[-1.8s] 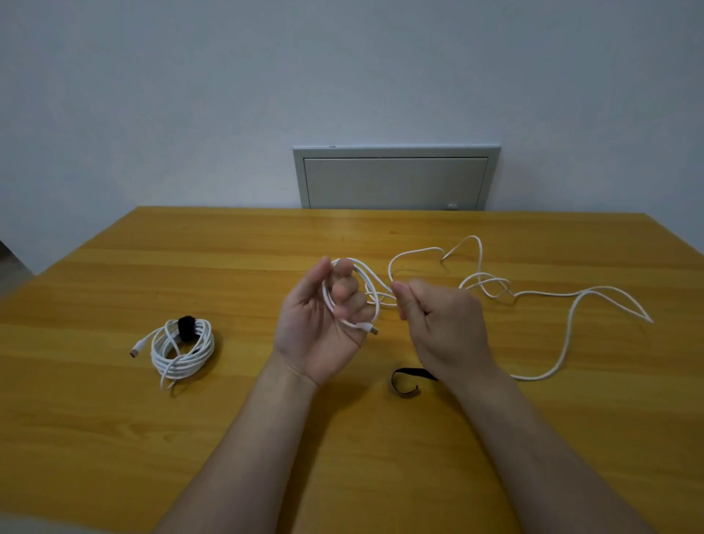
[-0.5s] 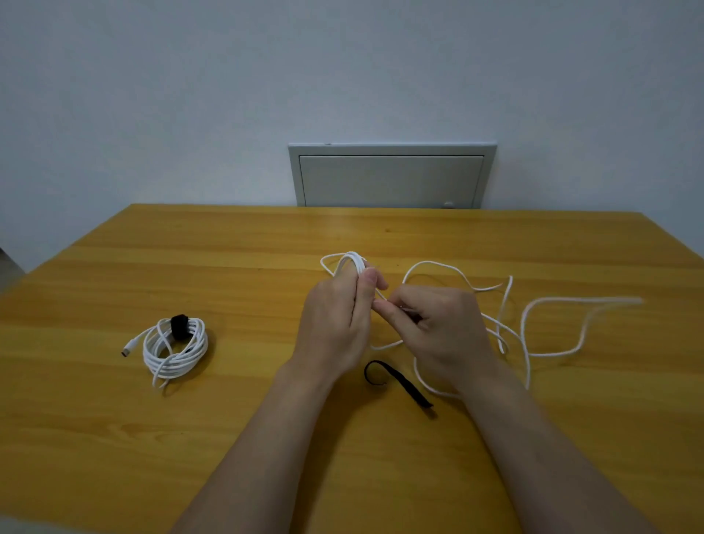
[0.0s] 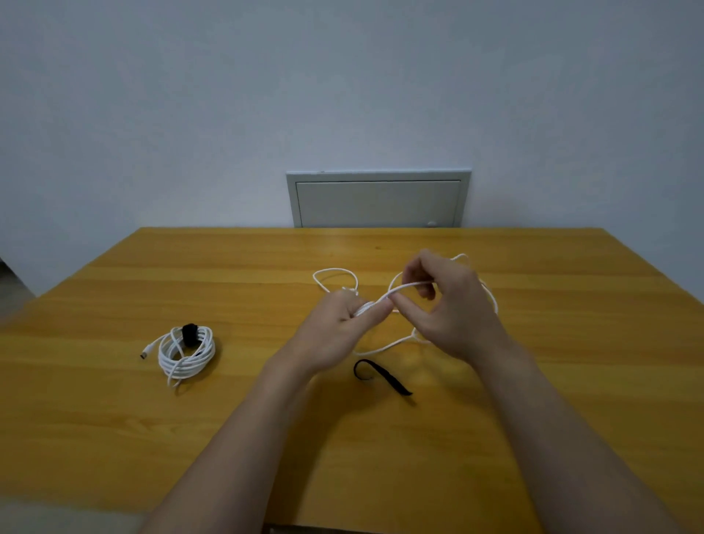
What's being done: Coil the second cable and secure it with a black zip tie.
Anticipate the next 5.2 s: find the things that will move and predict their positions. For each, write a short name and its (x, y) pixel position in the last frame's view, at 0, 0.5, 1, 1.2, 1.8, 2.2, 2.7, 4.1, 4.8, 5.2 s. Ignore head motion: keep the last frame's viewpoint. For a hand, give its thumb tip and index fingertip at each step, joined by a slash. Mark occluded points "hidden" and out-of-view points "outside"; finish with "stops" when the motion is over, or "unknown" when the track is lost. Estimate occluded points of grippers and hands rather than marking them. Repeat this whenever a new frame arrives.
long white USB cable: (380, 299) (376, 293) (359, 290) (347, 298) (340, 290) (339, 275) (356, 278) (363, 303) (349, 301) (334, 286)
left hand: (393, 300)/(348, 328) (378, 285)/(340, 309) (330, 263)/(324, 290) (314, 261)/(316, 284) (302, 254)/(317, 272) (333, 261)/(353, 276) (375, 278)/(353, 307) (367, 301)/(324, 313) (328, 258)/(339, 267) (301, 256)/(329, 241)
right hand: (392, 294)/(410, 287) (383, 272)/(396, 286) (367, 288)/(363, 290) (365, 292)/(366, 292) (352, 300)/(364, 309) (354, 296)/(367, 312) (367, 299)/(374, 309) (365, 287)/(379, 293) (361, 286)/(359, 301) (356, 301)/(358, 303)

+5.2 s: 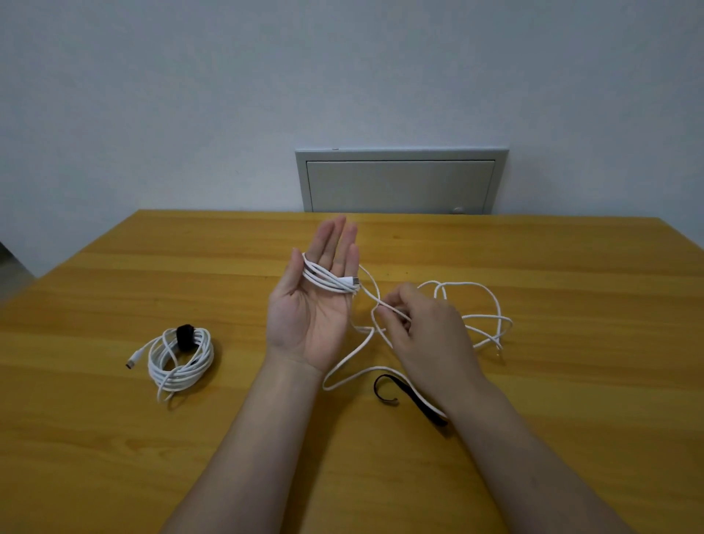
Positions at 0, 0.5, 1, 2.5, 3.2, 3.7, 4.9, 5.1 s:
long white USB cable: (352, 286) (357, 283) (366, 274) (370, 292) (351, 283) (351, 262) (405, 277) (421, 225)
left hand: (312, 250)/(347, 232) (346, 252)/(376, 249) (379, 277)/(372, 308) (327, 243)/(313, 290) (312, 239)/(349, 232) (369, 257)/(375, 264) (430, 281)/(366, 307) (427, 216)/(362, 258)
right hand: (378, 304)/(380, 308) (378, 306)/(386, 307) (390, 290)/(398, 313) (393, 283)/(394, 290) (373, 296)/(384, 314) (377, 297)/(383, 305) (429, 271)/(476, 219) (429, 241)/(498, 207)

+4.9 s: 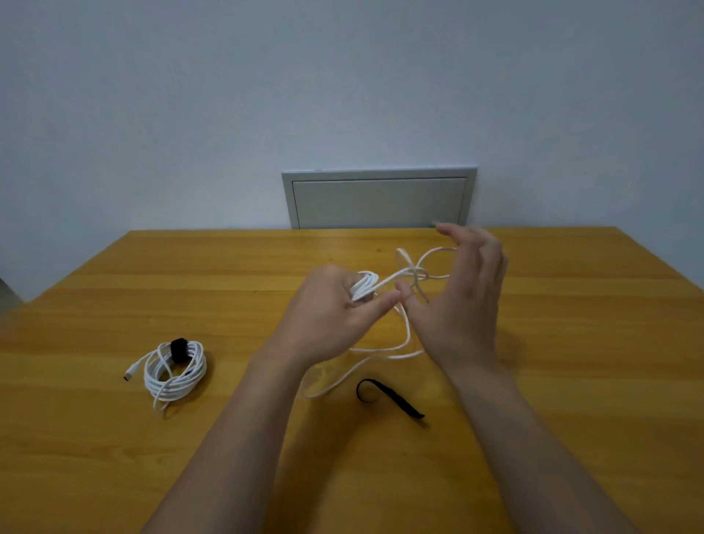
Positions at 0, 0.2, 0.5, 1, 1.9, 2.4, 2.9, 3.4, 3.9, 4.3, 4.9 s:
long white USB cable: (380, 286) (390, 241) (392, 205) (378, 222) (404, 294) (410, 328) (398, 287) (399, 295) (398, 290) (406, 282) (397, 287)
left hand: (400, 289)/(345, 314) (392, 233)/(337, 270) (350, 169)/(299, 225) (315, 157)/(260, 216) (424, 324)/(405, 330) (421, 304)/(343, 308) (405, 273)/(328, 286) (406, 263)/(335, 288) (403, 261)/(328, 281) (404, 264)/(331, 280) (381, 262)/(322, 290)
right hand: (401, 281)/(439, 233) (398, 254)/(458, 222) (394, 212)/(467, 168) (493, 123)/(482, 184) (413, 250)/(376, 253) (441, 350)/(441, 362) (400, 357)/(405, 335) (412, 346)/(407, 340) (423, 351)/(422, 347) (436, 359)/(417, 348) (464, 305)/(454, 314)

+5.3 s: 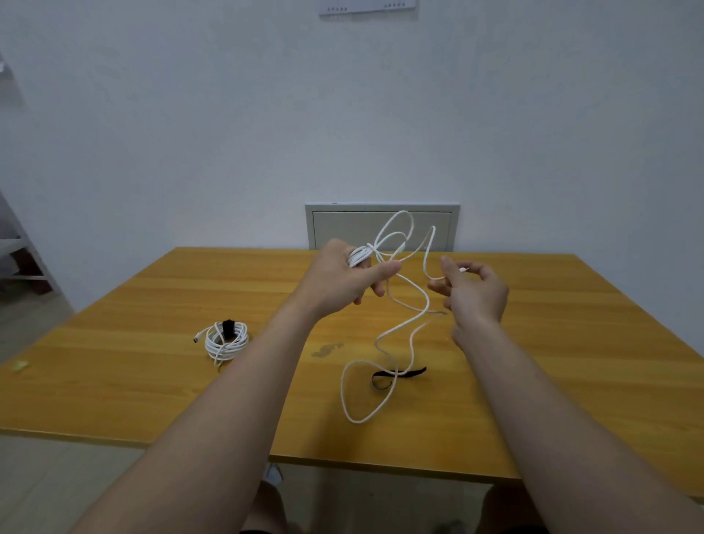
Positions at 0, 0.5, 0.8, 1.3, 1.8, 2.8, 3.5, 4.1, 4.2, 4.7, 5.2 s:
long white USB cable: (394, 281) (392, 282) (389, 280) (395, 280) (397, 291) (394, 299) (370, 305) (365, 310) (363, 308) (373, 302) (370, 301)
left hand: (398, 263)/(374, 295) (379, 243)/(367, 280) (369, 261)/(366, 277) (376, 265)/(359, 273) (404, 253)/(356, 272) (396, 294)/(379, 300) (354, 299)/(336, 288) (340, 293)/(343, 291) (346, 294)/(349, 290) (386, 285)/(353, 302) (373, 283)/(369, 299)
right hand: (444, 256)/(453, 265) (458, 285)/(462, 281) (484, 273)/(489, 269) (409, 261)/(406, 256) (433, 257)/(421, 270) (457, 229)/(446, 238) (404, 312)/(418, 323) (379, 318)/(398, 340) (386, 278)/(403, 306) (407, 242)/(411, 273) (411, 234)/(409, 253)

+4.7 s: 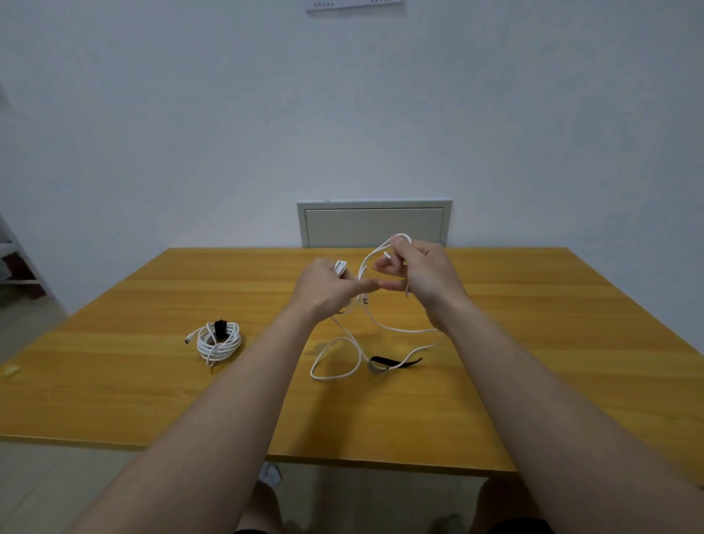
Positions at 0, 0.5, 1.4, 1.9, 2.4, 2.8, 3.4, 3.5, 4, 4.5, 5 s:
long white USB cable: (363, 299) (360, 298) (362, 304) (355, 297) (351, 277) (370, 263) (383, 277) (383, 280) (383, 289) (372, 278) (368, 285)
left hand: (376, 282)/(344, 300) (364, 280)/(360, 296) (362, 263)/(360, 247) (367, 239)/(372, 212) (349, 224)/(345, 221) (369, 261)/(346, 262) (374, 272)/(366, 269) (385, 276)/(370, 275) (379, 276)/(357, 269) (379, 272)/(350, 260) (362, 257)/(334, 254)
right hand: (396, 238)/(400, 269) (399, 230)/(398, 249) (435, 290)/(439, 302) (370, 315)/(361, 296) (391, 257)/(392, 267) (422, 235)/(421, 245) (403, 251)/(393, 247) (401, 252)/(397, 249) (409, 252)/(414, 263) (381, 279)/(381, 299) (397, 312)/(391, 315)

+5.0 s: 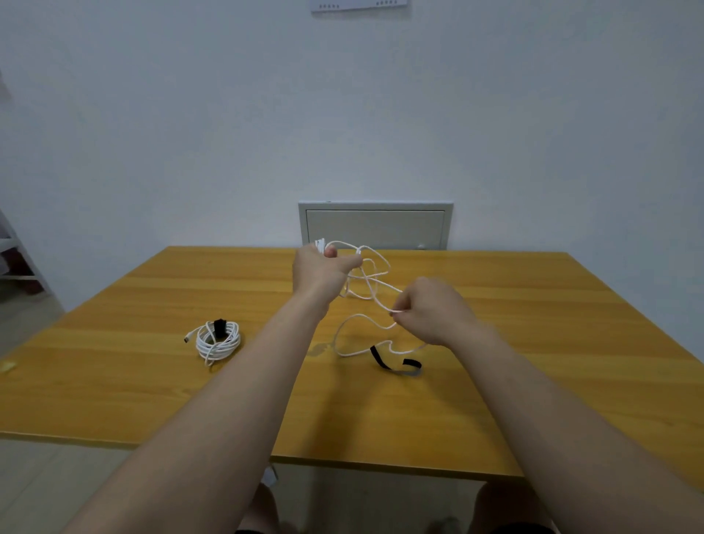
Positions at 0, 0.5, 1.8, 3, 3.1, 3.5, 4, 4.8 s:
long white USB cable: (368, 286) (367, 297) (373, 306) (367, 310) (367, 310) (367, 308) (367, 299) (375, 304)
left hand: (363, 258)/(335, 255) (379, 277)/(354, 274) (381, 271)/(342, 261) (390, 255)/(352, 254) (387, 252)/(348, 256) (386, 255)/(348, 261) (368, 245)/(328, 252) (374, 244)/(333, 248)
right hand: (397, 314)/(391, 317) (366, 289)/(366, 290) (371, 292)/(382, 302) (386, 262)/(388, 278) (384, 253)/(385, 273) (373, 274)/(379, 284) (371, 336)/(376, 332) (381, 316)/(382, 321)

